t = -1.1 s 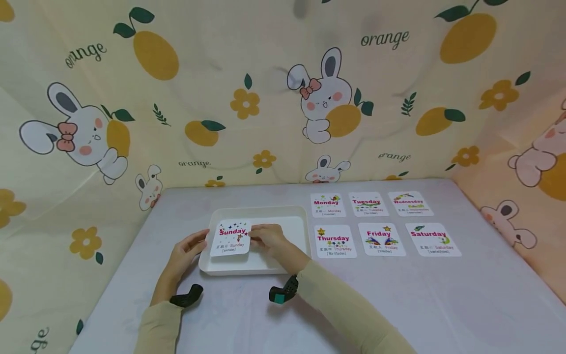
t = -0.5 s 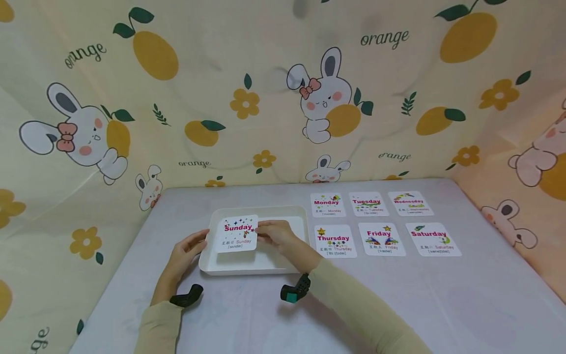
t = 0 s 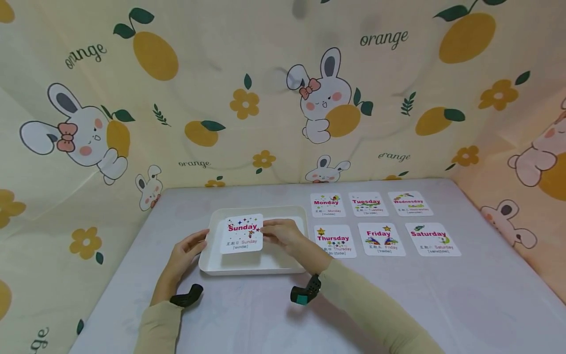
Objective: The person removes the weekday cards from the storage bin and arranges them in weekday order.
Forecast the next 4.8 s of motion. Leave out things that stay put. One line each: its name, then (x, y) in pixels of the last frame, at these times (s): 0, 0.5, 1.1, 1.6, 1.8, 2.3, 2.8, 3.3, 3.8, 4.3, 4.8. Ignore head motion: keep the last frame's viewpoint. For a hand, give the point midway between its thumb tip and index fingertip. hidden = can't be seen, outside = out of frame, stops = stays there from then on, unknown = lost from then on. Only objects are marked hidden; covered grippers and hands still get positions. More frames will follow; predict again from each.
white Sunday flashcard: (242, 233) (247, 235) (263, 240) (276, 241) (281, 241) (292, 245) (304, 248) (317, 257) (328, 278) (337, 288) (342, 291)
right hand: (265, 227) (271, 229) (286, 232) (300, 233) (305, 234) (315, 240) (326, 243) (338, 252) (348, 272) (357, 283) (364, 287)

